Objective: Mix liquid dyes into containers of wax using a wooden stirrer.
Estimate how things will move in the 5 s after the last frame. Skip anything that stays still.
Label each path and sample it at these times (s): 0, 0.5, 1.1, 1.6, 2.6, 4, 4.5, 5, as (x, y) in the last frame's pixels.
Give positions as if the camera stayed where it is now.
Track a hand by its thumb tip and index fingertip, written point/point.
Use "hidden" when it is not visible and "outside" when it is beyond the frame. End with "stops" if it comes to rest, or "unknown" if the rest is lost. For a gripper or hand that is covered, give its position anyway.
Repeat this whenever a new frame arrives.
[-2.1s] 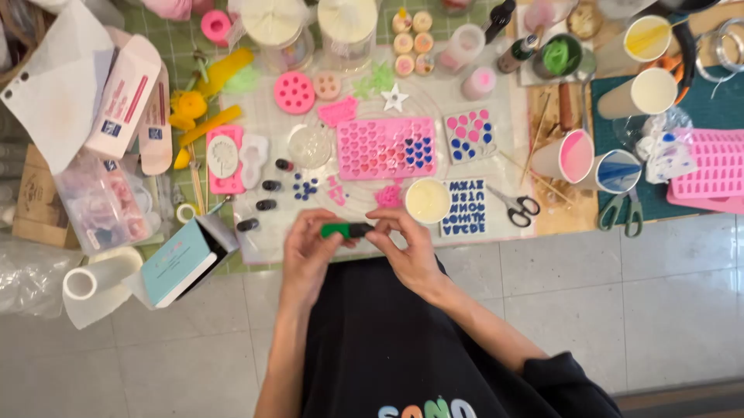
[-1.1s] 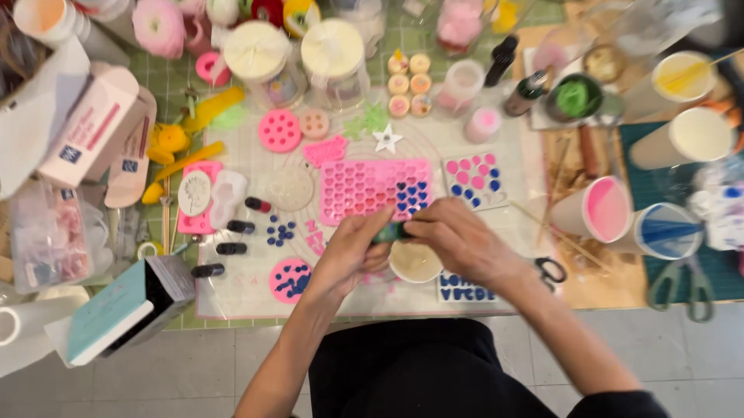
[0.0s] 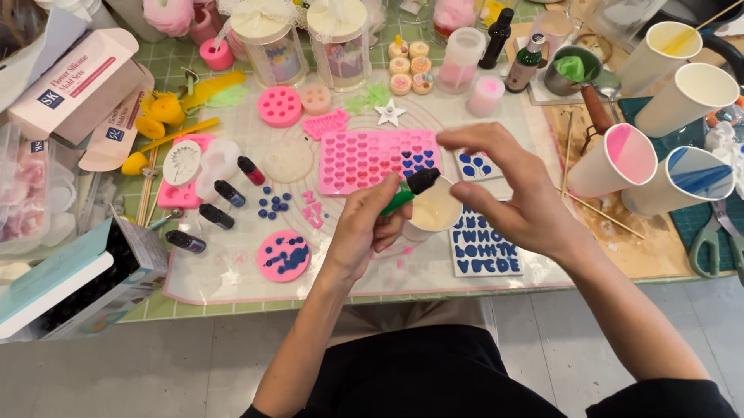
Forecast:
small green dye bottle: (398, 199) (402, 189) (423, 179) (430, 168) (425, 160) (416, 149) (455, 202) (602, 224)
black dye bottle cap: (423, 180) (516, 156) (490, 195) (486, 194) (487, 184) (465, 171) (490, 201) (649, 227)
left hand: (387, 176)/(407, 216) (387, 170)/(403, 216) (432, 201)/(423, 187) (443, 194)/(421, 188) (437, 190)/(422, 183) (416, 175)/(412, 162) (453, 221)/(447, 196) (578, 228)/(578, 212)
right hand: (451, 188)/(445, 144) (520, 169)/(525, 145) (502, 194)/(484, 185) (497, 198)/(483, 190) (493, 202)/(482, 188) (463, 203)/(463, 176) (487, 199)/(475, 220) (607, 243)/(608, 202)

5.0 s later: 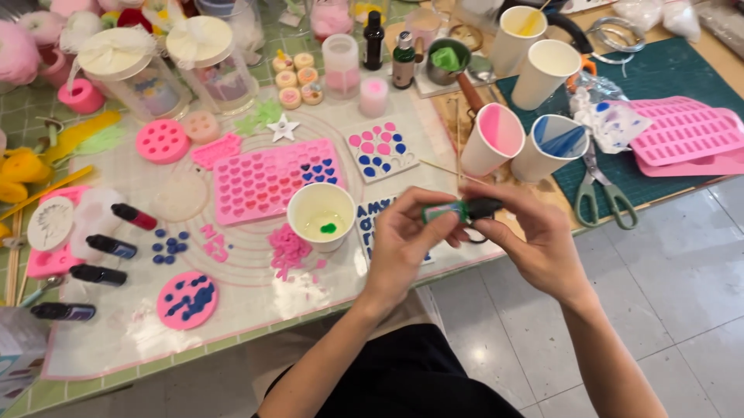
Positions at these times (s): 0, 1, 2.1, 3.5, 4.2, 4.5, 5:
small green dye bottle: (443, 214) (542, 203) (563, 192) (536, 204) stops
black dye bottle cap: (481, 208) (553, 193) (580, 184) (554, 195) stops
white paper cup of melted wax: (322, 214) (322, 214) (322, 214) (329, 238) stops
thin wooden stirring stick: (467, 178) (498, 186) (504, 135) (292, 253) (292, 252) (286, 250) (286, 237)
left hand: (450, 217)/(449, 201) (457, 188)/(469, 180) (506, 134)/(507, 127) (291, 257)/(295, 248) (297, 261)/(301, 256) (292, 254)/(295, 246) (295, 239)/(292, 234)
right hand: (477, 226)/(470, 186) (540, 200)/(552, 188) (580, 181)/(602, 169) (335, 271)/(331, 214) stops

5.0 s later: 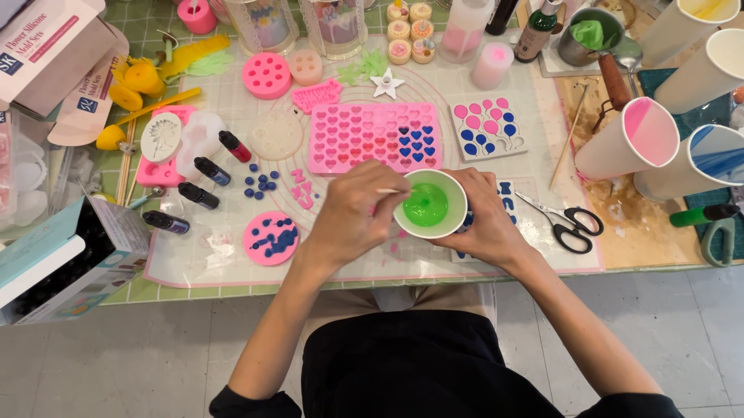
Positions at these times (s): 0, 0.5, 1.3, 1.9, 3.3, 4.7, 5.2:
white paper cup of melted wax: (430, 204) (430, 204) (429, 203) (430, 203) (429, 188) (429, 181) (426, 174)
thin wooden stirring stick: (393, 192) (387, 203) (382, 190) (390, 185) (356, 137) (359, 134) (399, 148)
left hand: (402, 195)/(403, 190) (399, 211)/(405, 206) (390, 193)/(394, 188) (402, 190)/(402, 183) (372, 139)/(376, 143) (372, 141)/(379, 135) (417, 165)/(413, 162)
right hand: (428, 239)/(435, 177) (427, 238)/(436, 174) (428, 238)/(433, 175) (428, 238)/(434, 175) (422, 227)/(439, 166) (421, 225)/(438, 164) (416, 216)/(435, 153)

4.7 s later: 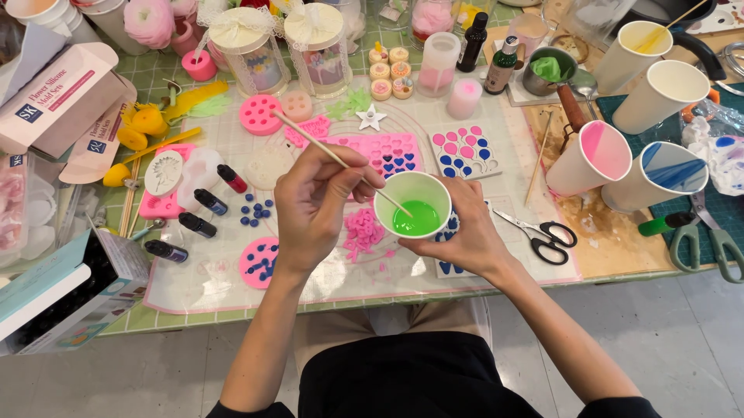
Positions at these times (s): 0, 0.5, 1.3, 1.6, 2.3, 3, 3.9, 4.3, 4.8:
white paper cup of melted wax: (413, 206) (410, 198) (489, 44) (493, 4) (493, 28) (487, 25) (476, 13) (474, 14) (470, 5)
thin wooden stirring stick: (343, 164) (379, 175) outside outside outside outside outside stops
left hand: (355, 169)/(361, 164) (396, 189)/(393, 186) outside outside outside outside outside stops
right hand: (407, 246)/(419, 190) (401, 237)/(416, 180) (477, 75)/(492, 15) (489, 35)/outside (488, 48)/(495, 12) (483, 44)/(490, 11) (472, 26)/(473, 7) (471, 26)/(472, 7) (465, 18)/outside

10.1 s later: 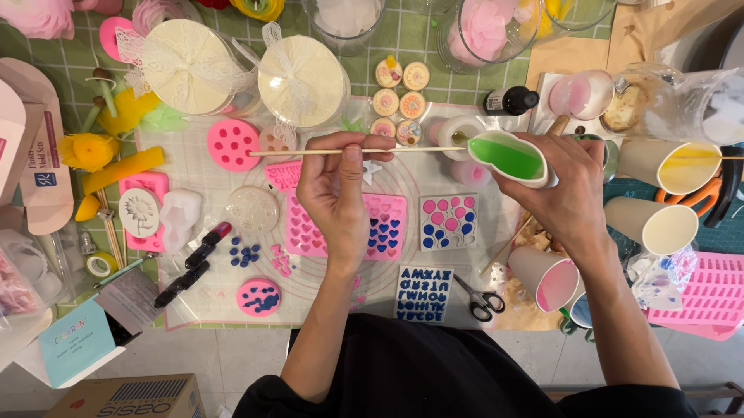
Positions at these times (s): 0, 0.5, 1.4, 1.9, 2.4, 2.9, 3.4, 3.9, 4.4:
white paper cup of melted wax: (510, 159) (512, 159) (513, 159) (525, 160) (582, 179) (627, 219) (637, 268) (660, 348) (622, 375)
thin wooden stirring stick: (357, 151) (360, 152) (362, 150) (369, 148) (424, 138) (499, 159) (486, 193) (450, 205) (468, 192)
left hand: (353, 145)/(359, 137) (356, 147)/(361, 137) (358, 146)/(364, 138) (366, 143)/(371, 133) (433, 133)/(441, 123) (510, 159)/(517, 154) (488, 188)/(489, 182) (441, 198)/(443, 198) (453, 191)/(454, 192)
right hand: (496, 175)/(510, 140) (497, 176)/(512, 141) (499, 176)/(515, 141) (506, 183)/(531, 139) (547, 200)/(601, 160) (587, 235)/(645, 202) (599, 282)/(658, 253) (624, 353)/(684, 337) (586, 383)/(644, 362)

